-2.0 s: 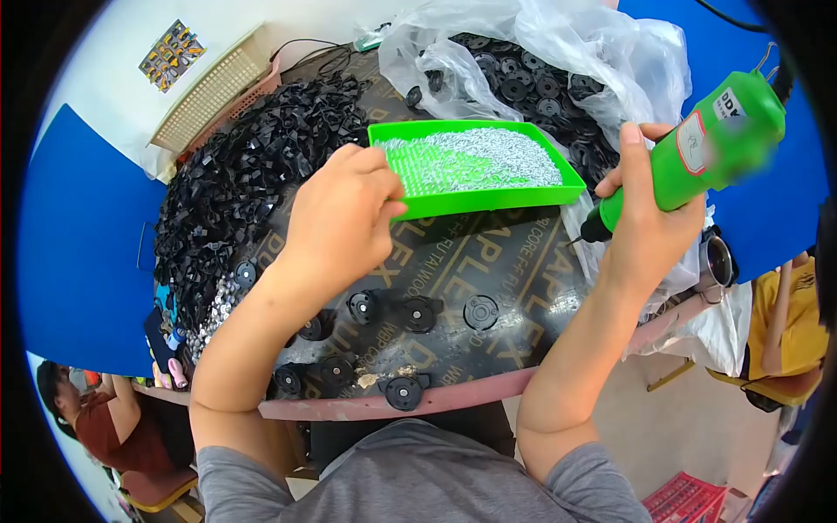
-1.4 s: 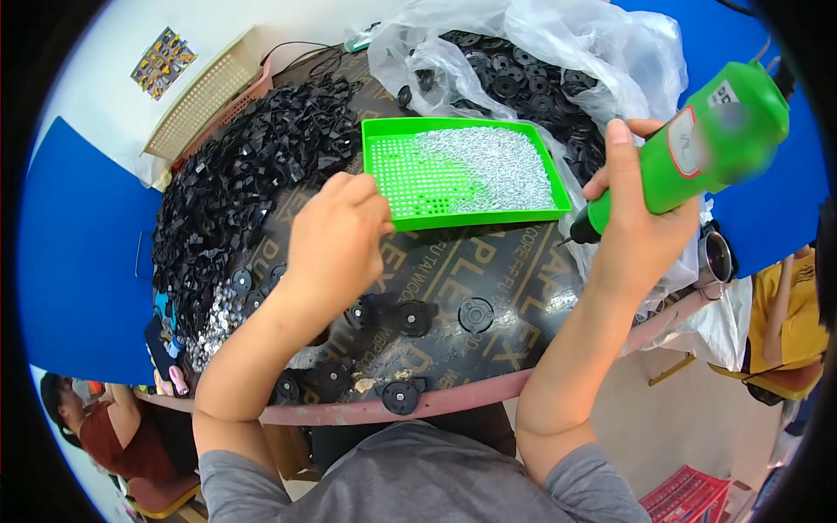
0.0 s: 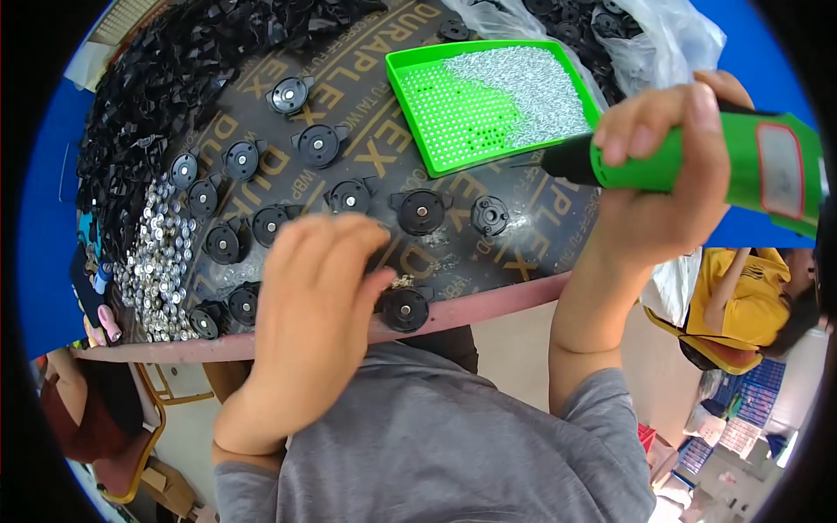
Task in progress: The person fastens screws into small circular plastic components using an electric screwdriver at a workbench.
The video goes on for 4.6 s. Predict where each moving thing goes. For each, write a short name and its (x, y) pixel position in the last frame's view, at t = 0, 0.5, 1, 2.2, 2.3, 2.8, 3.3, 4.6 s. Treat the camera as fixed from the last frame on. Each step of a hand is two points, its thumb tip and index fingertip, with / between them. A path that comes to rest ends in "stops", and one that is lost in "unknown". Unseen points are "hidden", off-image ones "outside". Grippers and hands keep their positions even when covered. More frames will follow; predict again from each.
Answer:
green electric screwdriver: (706, 157) (658, 119) (622, 107) (563, 345) (561, 342) (560, 323) (620, 279) (601, 362)
black round plastic component: (404, 310) (436, 317) (446, 283) (458, 285) (459, 285) (459, 289) stops
left hand: (376, 282)/(376, 233) (429, 331)/(439, 299) (455, 283)/(458, 242) (463, 287)/(469, 251) (464, 289)/(470, 254) (463, 291)/(471, 258) (468, 290)/(473, 271) (469, 293)/(469, 267)
right hand: (700, 100)/(685, 66) (584, 75)/(606, 45) (555, 72)/(571, 46) (562, 432)/(625, 374) (552, 424)/(613, 368) (525, 387)/(592, 332) (637, 375)/(671, 319) (621, 437)/(677, 385)

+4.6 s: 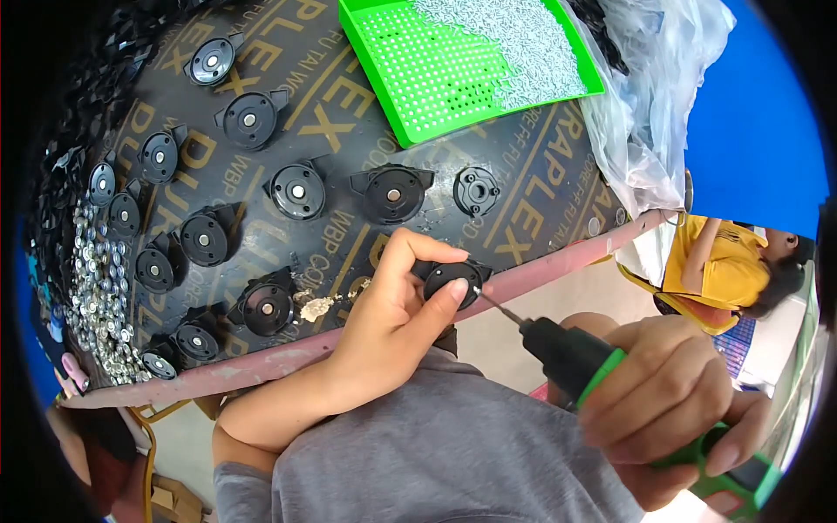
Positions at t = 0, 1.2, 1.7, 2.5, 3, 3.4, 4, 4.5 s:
green electric screwdriver: (647, 412) (663, 371) (664, 384) (660, 391) (633, 392) (692, 348) (675, 110) (680, 379)
black round plastic component: (452, 285) (439, 292) (431, 298) (443, 281) (443, 279) (449, 278) (449, 292) (438, 271)
left hand: (458, 289)/(454, 257) (466, 297)/(484, 272) (455, 293)/(474, 275) (447, 276)/(464, 241) (448, 285)/(462, 245) (457, 284)/(461, 234) (451, 294)/(444, 256) (438, 269)/(450, 253)
right hand: (665, 493)/(723, 444) (694, 438)/(739, 381) (714, 457)/(747, 398) (692, 464)/(742, 402) (604, 470)/(669, 413) (730, 441)/(770, 383) (626, 51)/(638, 7) (727, 445)/(779, 380)

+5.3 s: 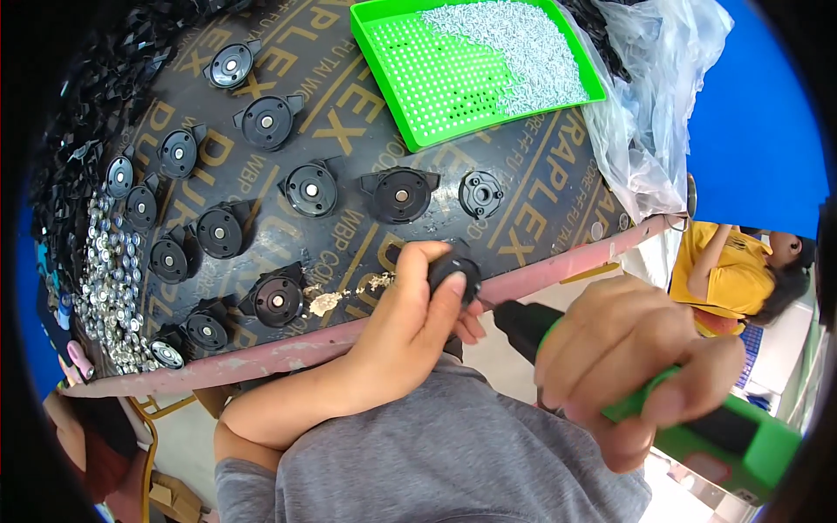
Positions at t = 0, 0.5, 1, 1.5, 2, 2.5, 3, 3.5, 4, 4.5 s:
green electric screwdriver: (643, 392) (708, 155) (679, 100) (704, 306) (639, 352) (696, 332) (664, 73) (695, 264) (596, 364) (698, 251)
black round plastic component: (454, 276) (511, 241) stops
black round plastic component: (402, 195) (402, 195) (436, 253) (433, 260) (428, 258) (439, 261) (435, 271) (428, 263) (420, 264) (437, 268)
left hand: (461, 278)/(455, 259) (401, 228)/(373, 162) (444, 273)/(427, 225) (437, 261)/(442, 225) (433, 261)/(438, 225) (440, 267)/(437, 224) (450, 274)/(453, 241) (437, 264)/(448, 234) (426, 261)/(441, 234) (447, 264)/(441, 234)
right hand: (615, 455)/(668, 395) (728, 115)/(721, 60) (608, 46)/(619, 13) (771, 363)/(806, 273) (616, 439)/(695, 366) (722, 433)/(773, 369) (599, 28)/outside (783, 329)/(804, 219) (563, 494)/(653, 413) (736, 377)/(791, 306)

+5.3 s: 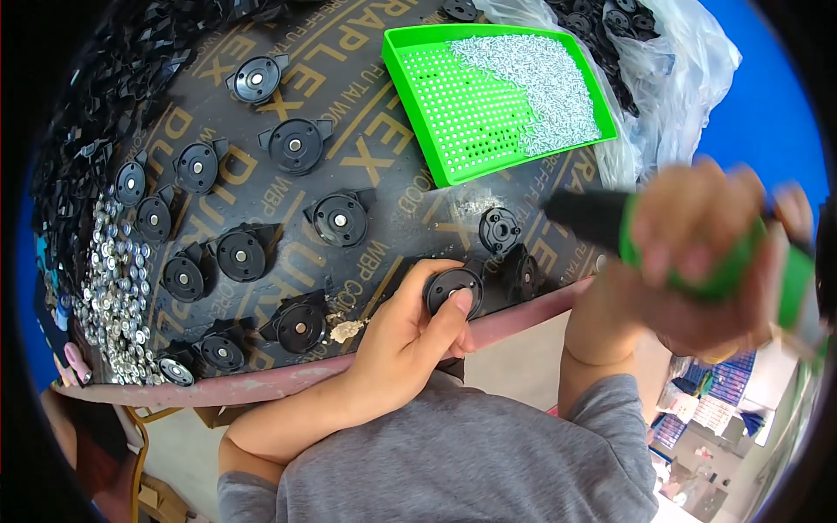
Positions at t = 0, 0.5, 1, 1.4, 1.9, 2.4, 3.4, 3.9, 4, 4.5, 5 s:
green electric screwdriver: (693, 248) (619, 391) (670, 392) (705, 176) (682, 145) (697, 205) (704, 330) (674, 132) (676, 135) (647, 399) (635, 380)
black round plastic component: (452, 293) (440, 290) (467, 288) stops
black round plastic component: (340, 218) (340, 218) (340, 218) (337, 220) (437, 282) (419, 280) (429, 280) (427, 290) stops
left hand: (457, 297)/(456, 274) (454, 292)/(455, 277) (483, 308)/(459, 272) (334, 246)/(322, 188) (434, 296)/(422, 245) (429, 282)/(428, 245) (435, 284)/(431, 246) (442, 291)/(448, 255) (444, 290)/(451, 256) (439, 284)/(445, 260) (434, 285)/(442, 261)
right hand: (750, 263)/(763, 174) (599, 496)/(688, 432) (643, 475)/(722, 429) (670, 110)/(680, 74) (597, 76)/(616, 50) (714, 180)/(709, 117) (736, 385)/(772, 307) (602, 77)/(614, 37) (608, 83)/(621, 42) (656, 499)/(739, 419) (638, 492)/(720, 400)

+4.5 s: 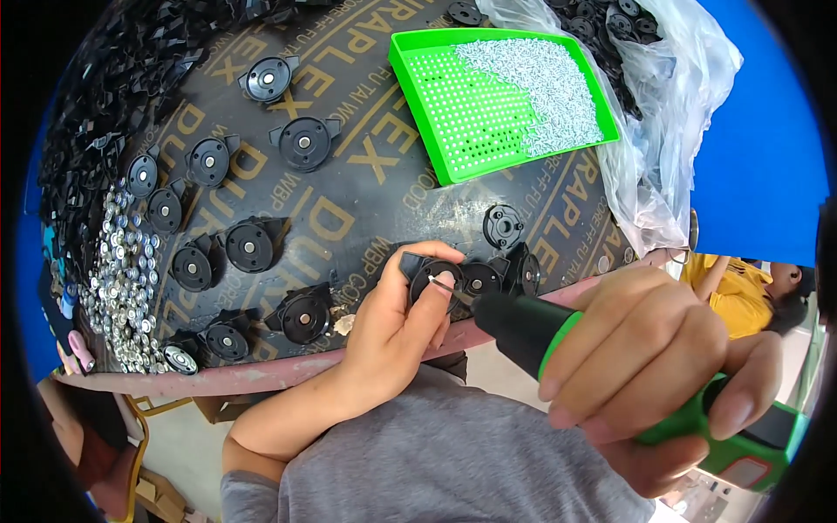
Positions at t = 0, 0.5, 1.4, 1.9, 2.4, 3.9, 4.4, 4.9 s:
green electric screwdriver: (643, 386) (631, 366) (670, 122) (677, 147) (638, 400) (657, 115) (633, 392) (605, 393)
black round plastic component: (435, 281) (432, 285) (438, 285) (429, 283) (428, 279) (469, 305) stops
black round plastic component: (305, 318) (305, 318) (305, 318) (305, 318) (305, 318) (411, 281) stops
left hand: (444, 280)/(452, 258) (440, 280)/(449, 258) (446, 290)/(443, 255) (435, 281)/(432, 250) (435, 270)/(439, 253) (414, 291)/(407, 255) (422, 274)/(429, 239) (418, 277)/(423, 244)
right hand: (654, 491)/(738, 406) (635, 483)/(717, 386) (606, 75)/(614, 42) (636, 97)/(640, 56) (614, 473)/(684, 405) (591, 55)/(595, 43) (649, 470)/(724, 398) (577, 442)/(629, 370)

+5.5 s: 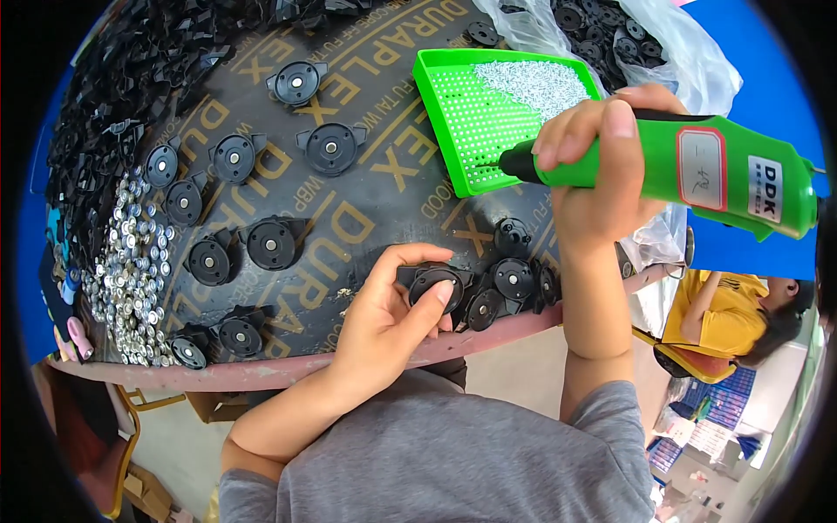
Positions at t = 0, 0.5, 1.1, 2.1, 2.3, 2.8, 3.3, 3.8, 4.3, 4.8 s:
green electric screwdriver: (667, 160) (671, 180) (604, 391) (671, 173) (691, 244) (674, 390) (644, 329) (614, 329) (534, 464) (524, 463)
green perforated screw tray: (510, 116) (510, 116) (510, 116) (511, 115) (523, 135) (495, 188) (489, 192) stops
black round plastic component: (435, 288) (435, 287) (439, 286) (409, 309) (390, 321) (380, 329) (377, 325) (409, 318) stops
left hand: (446, 296)/(441, 260) (447, 294)/(449, 254) (444, 290)/(452, 257) (424, 314)/(425, 277) (406, 330)/(404, 284) (390, 333)/(393, 294) (387, 329)/(398, 293) (420, 322)/(429, 287) (403, 298)/(414, 282) (409, 304)/(421, 288)
right hand: (612, 106)/(623, 81) (648, 126)/(645, 97) (610, 477)/(674, 395) (609, 122)/(634, 108) (637, 191)/(662, 175) (656, 338)/(681, 304) (620, 281)/(634, 236) (621, 312)/(636, 257) outside outside/(600, 497)

